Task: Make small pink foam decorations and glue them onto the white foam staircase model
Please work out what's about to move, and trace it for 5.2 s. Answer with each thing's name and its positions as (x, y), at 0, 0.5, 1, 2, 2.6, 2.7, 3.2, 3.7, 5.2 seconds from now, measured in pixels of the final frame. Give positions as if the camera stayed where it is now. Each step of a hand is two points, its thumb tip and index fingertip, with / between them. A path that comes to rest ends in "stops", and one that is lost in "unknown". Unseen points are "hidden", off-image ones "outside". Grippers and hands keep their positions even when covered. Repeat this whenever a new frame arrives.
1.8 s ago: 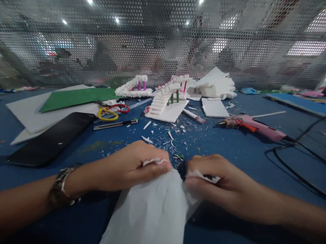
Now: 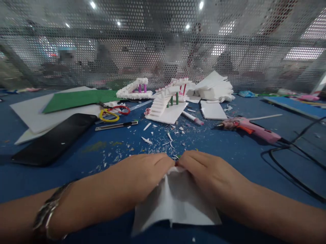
white tissue paper sheet: (174, 202) (177, 232) (216, 190) (186, 162) (173, 164) (177, 161) (178, 155) (174, 155) (176, 150)
left hand: (159, 178)/(164, 186) (150, 229)/(147, 232) unknown
right hand: (181, 171)/(179, 181) (178, 233)/(184, 233) (214, 175)/(213, 176) (197, 171)/(186, 153) (184, 174)/(177, 166) (185, 169)/(178, 167) (186, 167)/(185, 172) (185, 160)/(195, 165) (170, 183)/(168, 187)

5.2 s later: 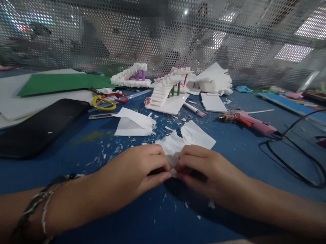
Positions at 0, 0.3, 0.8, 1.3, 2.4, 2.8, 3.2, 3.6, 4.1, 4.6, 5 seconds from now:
white tissue paper sheet: (182, 141) (182, 140) (180, 141) (181, 143) (181, 141) (180, 146) (176, 144) (175, 144) stops
left hand: (165, 173)/(163, 180) (163, 170)/(158, 176) (158, 166)/(160, 167) (162, 175)/(164, 172) (166, 173)/(164, 178) (170, 177)/(167, 183) (172, 183)/(161, 192) (169, 179)/(167, 187) (164, 179)/(159, 186) (158, 170)/(159, 172) (156, 172)/(157, 174)
right hand: (176, 174)/(174, 177) (178, 172)/(178, 178) (179, 172)/(176, 174) (174, 177)/(175, 177) (178, 180)/(177, 180) (190, 187)/(193, 195) (183, 184)/(184, 190) (185, 182)/(181, 184) (175, 180)/(175, 185) (177, 175)/(178, 180) (178, 179)/(175, 184)

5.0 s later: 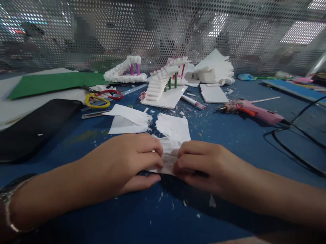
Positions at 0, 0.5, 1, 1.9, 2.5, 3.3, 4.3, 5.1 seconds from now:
white tissue paper sheet: (172, 141) (172, 142) (170, 140) (172, 136) (176, 134) (176, 157) (174, 159) (172, 163)
left hand: (153, 169)/(155, 170) (152, 169)/(149, 172) (149, 164)/(145, 170) (163, 174)/(163, 168) (169, 167)/(164, 166) (178, 149)/(174, 154) (174, 142)/(174, 143) (176, 147)/(174, 153)
right hand: (176, 175)/(174, 181) (178, 173)/(178, 179) (171, 167)/(177, 173) (182, 171)/(178, 177) (179, 166)/(179, 170) (179, 149)/(185, 156) (181, 157)/(173, 151) (183, 152)/(177, 153)

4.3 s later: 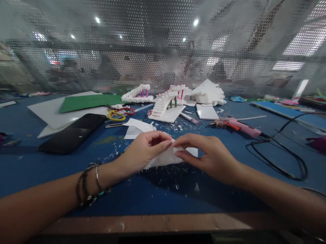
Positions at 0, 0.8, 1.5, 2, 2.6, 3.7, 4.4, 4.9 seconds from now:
white tissue paper sheet: (169, 155) (167, 158) (167, 162) (170, 161) (172, 164) (178, 170) (170, 164) (171, 168)
left hand: (169, 143)/(169, 145) (170, 147)/(170, 152) (171, 145)/(168, 149) (171, 144)/(168, 149) (171, 146)/(169, 152) (173, 153)/(170, 154) (169, 147)/(170, 152) (171, 149)/(171, 156)
right hand: (173, 153)/(168, 149) (175, 150)/(171, 151) (168, 160)/(167, 155) (171, 154)/(170, 151) (174, 152)/(173, 151) (172, 150)/(179, 153) (177, 151)/(179, 149) (176, 155)/(175, 158)

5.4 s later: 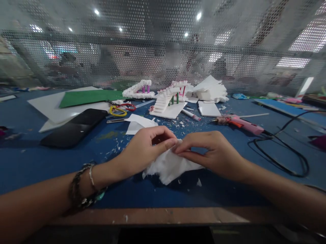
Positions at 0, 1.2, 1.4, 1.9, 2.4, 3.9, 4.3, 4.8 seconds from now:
white tissue paper sheet: (171, 165) (173, 166) (173, 166) (173, 166) (173, 168) (178, 164) (177, 165) (181, 168)
right hand: (174, 155)/(171, 158) (175, 145)/(180, 147) (175, 148)/(181, 147) (177, 147)/(176, 147) (173, 157)/(171, 154) (177, 142)/(178, 145) (177, 142)/(175, 139) (178, 142)/(178, 145)

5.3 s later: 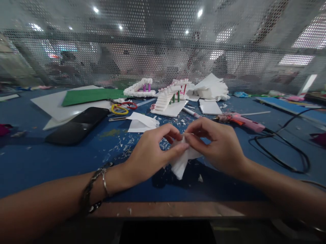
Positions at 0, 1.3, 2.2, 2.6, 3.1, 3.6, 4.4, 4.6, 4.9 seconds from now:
white tissue paper sheet: (182, 159) (189, 142) (183, 149) (186, 151) (187, 151) (187, 151) (194, 141) (196, 139) (188, 148)
left hand: (182, 145)/(177, 142) (180, 127)/(181, 134) (182, 134)/(179, 140) (183, 138)/(182, 143) (182, 137)/(185, 141) (185, 140)/(185, 143) (175, 136)/(177, 139) (168, 136)/(178, 129) (180, 132)/(190, 140)
right hand: (182, 137)/(183, 139) (187, 126)/(186, 129) (188, 141)/(182, 137) (189, 139)/(186, 140) (186, 137)/(190, 140) (188, 136)/(188, 135) (194, 126)/(196, 131) (195, 126)/(197, 131) (188, 137)/(189, 141)

